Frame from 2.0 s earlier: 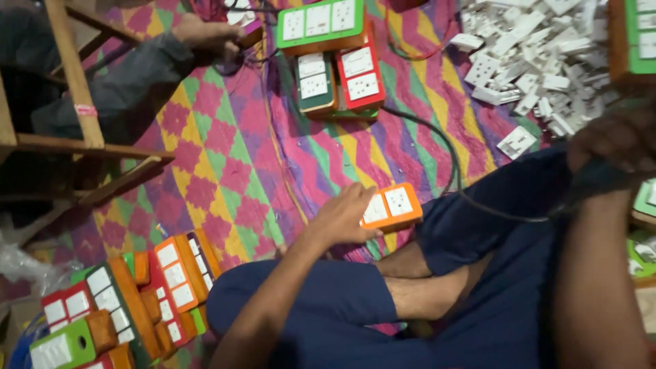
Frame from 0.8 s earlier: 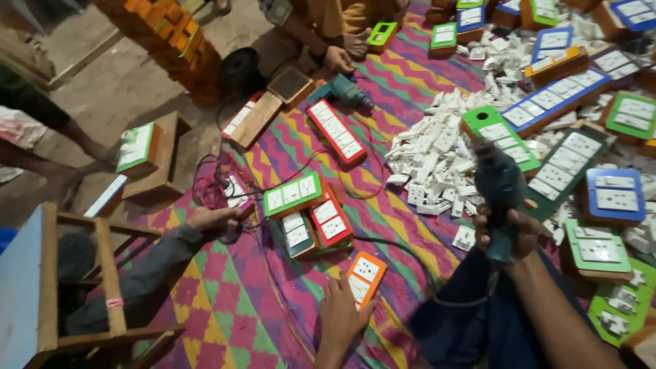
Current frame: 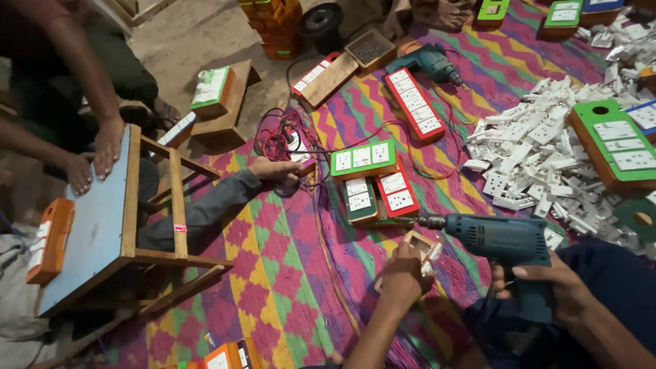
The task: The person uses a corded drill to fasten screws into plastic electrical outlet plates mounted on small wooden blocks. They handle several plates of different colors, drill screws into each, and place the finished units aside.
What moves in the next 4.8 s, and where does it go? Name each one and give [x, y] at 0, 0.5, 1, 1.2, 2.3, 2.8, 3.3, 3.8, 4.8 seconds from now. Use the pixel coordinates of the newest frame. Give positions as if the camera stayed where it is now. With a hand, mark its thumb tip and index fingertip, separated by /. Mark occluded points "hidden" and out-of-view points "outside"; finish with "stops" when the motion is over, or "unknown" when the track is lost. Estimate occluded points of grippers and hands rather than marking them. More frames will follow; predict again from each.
teal corded drill: [500, 242] [545, 244] [541, 239] [541, 237] [511, 251] [517, 257] [522, 255] [523, 255] [512, 257]
orange outlet plate: [428, 258] [428, 258] [427, 257] [427, 252] [432, 235] [429, 234] [430, 235] [431, 234] [417, 236]
small open wooden box: [406, 258] [406, 269] [398, 270] stops
left hand: [433, 272]/[416, 250] [447, 249]/[435, 238] [370, 193]/[375, 182] [322, 178]/[336, 162] [413, 210]/[414, 215] [401, 213]/[414, 209] [396, 217]/[409, 209] [398, 215]/[404, 208] [425, 212]/[415, 207]
right hand: [518, 272]/[498, 251] [564, 276]/[536, 256] [560, 271]/[532, 250] [558, 268]/[533, 249] [517, 281]/[517, 252] [522, 289]/[518, 261] [528, 288]/[520, 258] [528, 286]/[523, 256] [518, 290]/[509, 249]

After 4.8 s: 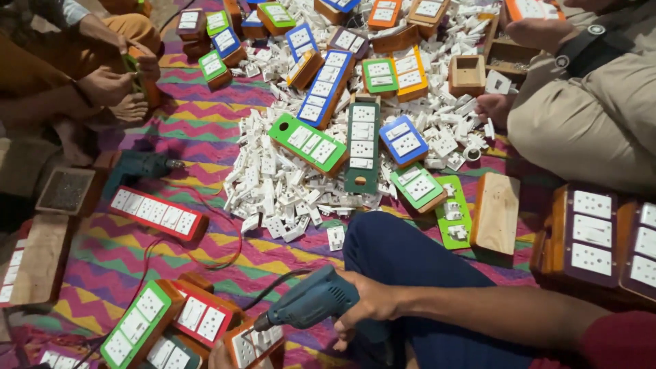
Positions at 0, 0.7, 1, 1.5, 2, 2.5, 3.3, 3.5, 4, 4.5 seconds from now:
teal corded drill: [318, 302] [320, 291] [323, 297] [324, 311] [324, 331] [319, 318] [321, 315] [318, 323] [318, 313] [321, 309]
orange outlet plate: [254, 342] [266, 323] [264, 329] [265, 333] [267, 333] [263, 317] [253, 332] [254, 328] [254, 318] [255, 316]
left hand: [241, 318]/[232, 317] [227, 329]/[236, 318] [224, 332]/[253, 333] [225, 339]/[256, 333] [227, 341]/[256, 339] [227, 331]/[236, 322] [226, 332]/[226, 328] [227, 334]/[226, 330] [239, 327]/[238, 330] [242, 324]/[241, 327]
right hand: [339, 328]/[313, 296] [343, 316]/[314, 292] [346, 323]/[314, 292] [352, 334]/[318, 307] [352, 353]/[311, 312] [344, 340]/[311, 297] [343, 339]/[309, 297] [342, 348]/[305, 303] [339, 342]/[307, 294] [344, 338]/[312, 290]

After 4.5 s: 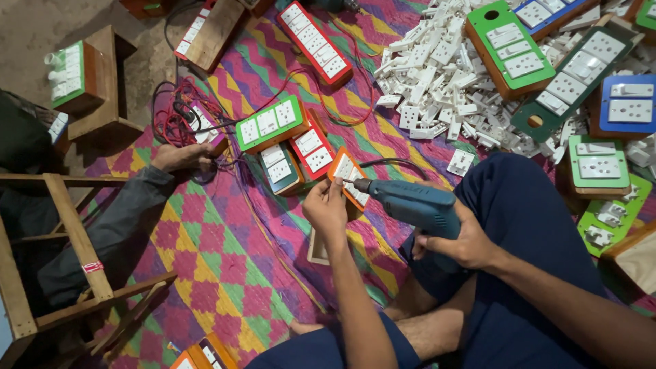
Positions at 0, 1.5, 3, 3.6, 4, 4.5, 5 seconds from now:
teal corded drill: [418, 208] [424, 213] [466, 166] [434, 198] [433, 198] [432, 200] [429, 211]
orange outlet plate: [350, 179] [358, 173] [357, 195] [360, 202] stops
left hand: [337, 178]/[333, 180] [342, 176]/[342, 166] [369, 194]/[353, 172] [331, 175]/[341, 177] [332, 175]/[341, 172] [332, 175]/[341, 173] [327, 178]/[339, 195]
right hand: [423, 243]/[420, 188] [429, 249]/[427, 191] [470, 195]/[459, 158] [446, 231]/[433, 178] [445, 230]/[432, 181] [444, 231]/[431, 182] [437, 240]/[430, 188]

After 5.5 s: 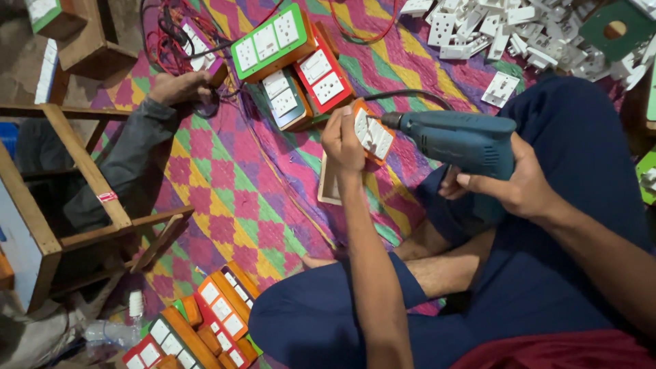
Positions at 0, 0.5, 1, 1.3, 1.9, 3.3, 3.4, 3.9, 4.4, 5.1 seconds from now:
teal corded drill: [461, 144] [460, 138] [448, 156] [455, 151] [443, 167] [472, 140] [469, 142] [469, 142] [463, 146] [452, 152]
orange outlet plate: [371, 133] [366, 139] [368, 134] [371, 135] [372, 140] [380, 141] [383, 146] [366, 140] [370, 144] [355, 152]
left hand: [348, 109]/[356, 106] [348, 135]/[348, 112] [349, 129]/[351, 114] [350, 126]/[355, 115] [348, 133]/[349, 126] [368, 129]/[355, 125] [370, 133]/[365, 127] [358, 128]/[364, 120] [361, 131]/[369, 122] [353, 126]/[356, 138]
right hand: [463, 180]/[457, 137] [463, 172]/[447, 150] [458, 191]/[441, 165] [461, 188]/[445, 163] [449, 199]/[437, 163] [471, 169]/[461, 146] [470, 171]/[460, 147] [469, 174]/[457, 148] [466, 176]/[456, 152] [454, 176]/[443, 163]

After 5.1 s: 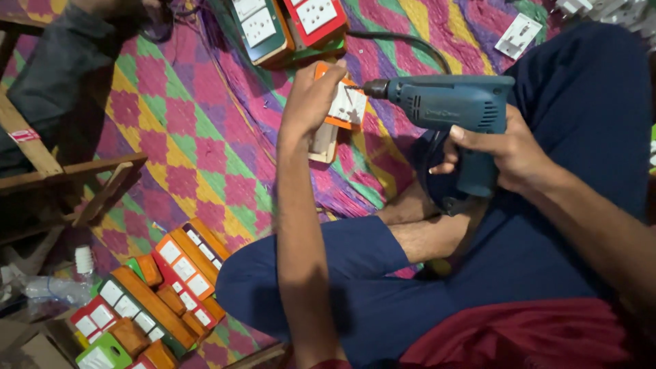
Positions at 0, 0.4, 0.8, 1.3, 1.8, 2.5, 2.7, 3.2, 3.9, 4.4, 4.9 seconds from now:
teal corded drill: [455, 106] [463, 111] [452, 126] [440, 137] [457, 124] [462, 113] [461, 117] [445, 101] [428, 97] [429, 95] [438, 97]
orange outlet plate: [340, 98] [341, 98] [341, 98] [342, 99] [343, 97] [349, 105] [348, 104] [332, 90] [317, 89] [309, 98] [313, 98]
left hand: [341, 66]/[343, 82] [340, 64]/[345, 82] [337, 65]/[339, 89] [334, 65]/[330, 94] [339, 67]/[347, 67] [340, 78]/[349, 86] [340, 74]/[340, 68] [341, 59]/[337, 81] [308, 34]/[327, 43] [299, 52]/[317, 61] [298, 51]/[315, 62]
right hand: [454, 133]/[441, 118] [466, 145]/[448, 124] [457, 159]/[440, 140] [442, 170]/[432, 144] [458, 160]/[442, 128] [463, 150]/[451, 122] [460, 149]/[452, 118] [447, 133]/[442, 113] [429, 124]/[427, 86] [432, 120]/[422, 103] [436, 125]/[425, 101]

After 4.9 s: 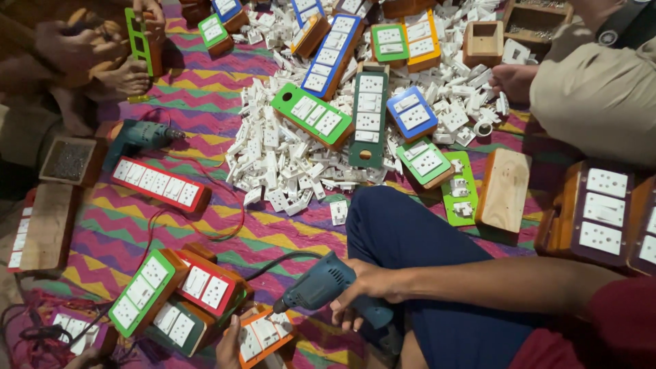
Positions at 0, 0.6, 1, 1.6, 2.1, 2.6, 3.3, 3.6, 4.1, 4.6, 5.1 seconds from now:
teal corded drill: [326, 285] [327, 285] [349, 274] [349, 288] [346, 290] [350, 289] [357, 289] stops
orange outlet plate: [262, 336] [265, 337] [269, 329] [274, 328] [271, 331] [271, 328] [277, 324] stops
left hand: [229, 315]/[248, 308] [233, 316]/[258, 308] [238, 314]/[272, 311] [241, 315]/[269, 306] [233, 319]/[266, 308] [232, 318]/[256, 307] [247, 309]/[276, 302] [244, 315]/[276, 305] [241, 319]/[270, 305] [239, 321]/[268, 307] [232, 326]/[263, 308]
right hand: [337, 306]/[323, 291] [341, 307]/[326, 290] [365, 292]/[349, 286] [368, 305]/[351, 299] [364, 305]/[347, 301] [364, 312]/[356, 303] [377, 313]/[357, 299] [377, 308]/[359, 297] [377, 311]/[358, 298] [379, 312]/[362, 299] [381, 306]/[355, 287]

